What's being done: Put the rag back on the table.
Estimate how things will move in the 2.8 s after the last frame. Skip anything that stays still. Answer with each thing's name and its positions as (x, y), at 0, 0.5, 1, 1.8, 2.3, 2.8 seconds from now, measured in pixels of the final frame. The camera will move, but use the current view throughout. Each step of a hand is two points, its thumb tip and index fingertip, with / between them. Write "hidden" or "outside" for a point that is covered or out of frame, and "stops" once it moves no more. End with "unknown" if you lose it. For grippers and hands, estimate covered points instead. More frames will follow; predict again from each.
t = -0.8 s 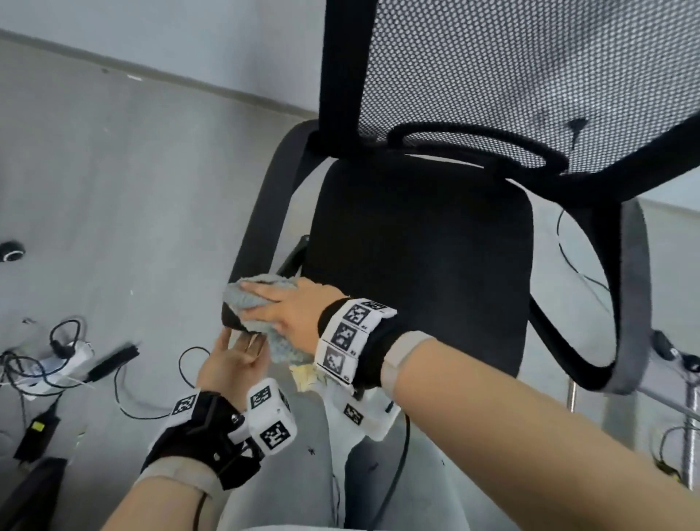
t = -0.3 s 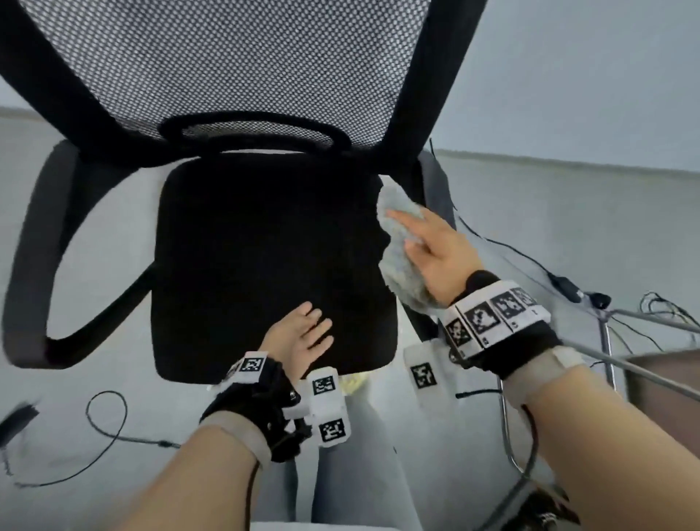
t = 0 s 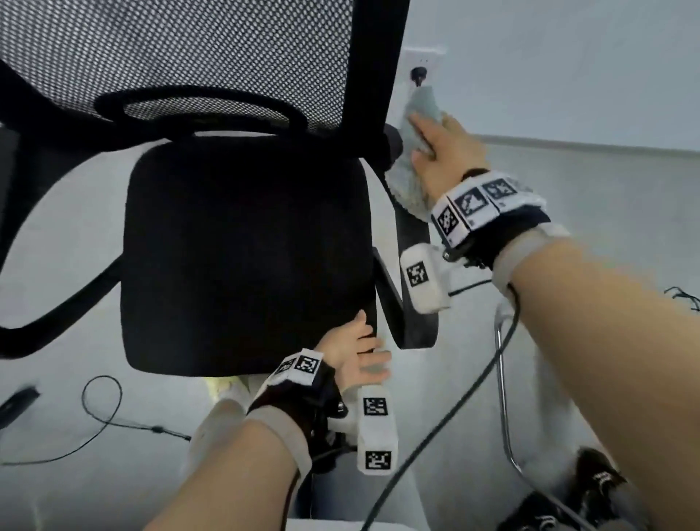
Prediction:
gray-blue textured rag: (413, 153) (408, 198) (421, 352) outside outside outside
left hand: (369, 312)/(375, 331) (349, 294)/(376, 317) (380, 313)/(388, 322) outside outside outside
right hand: (418, 147)/(413, 110) (397, 214)/(395, 170) (403, 386)/(424, 337) outside outside outside

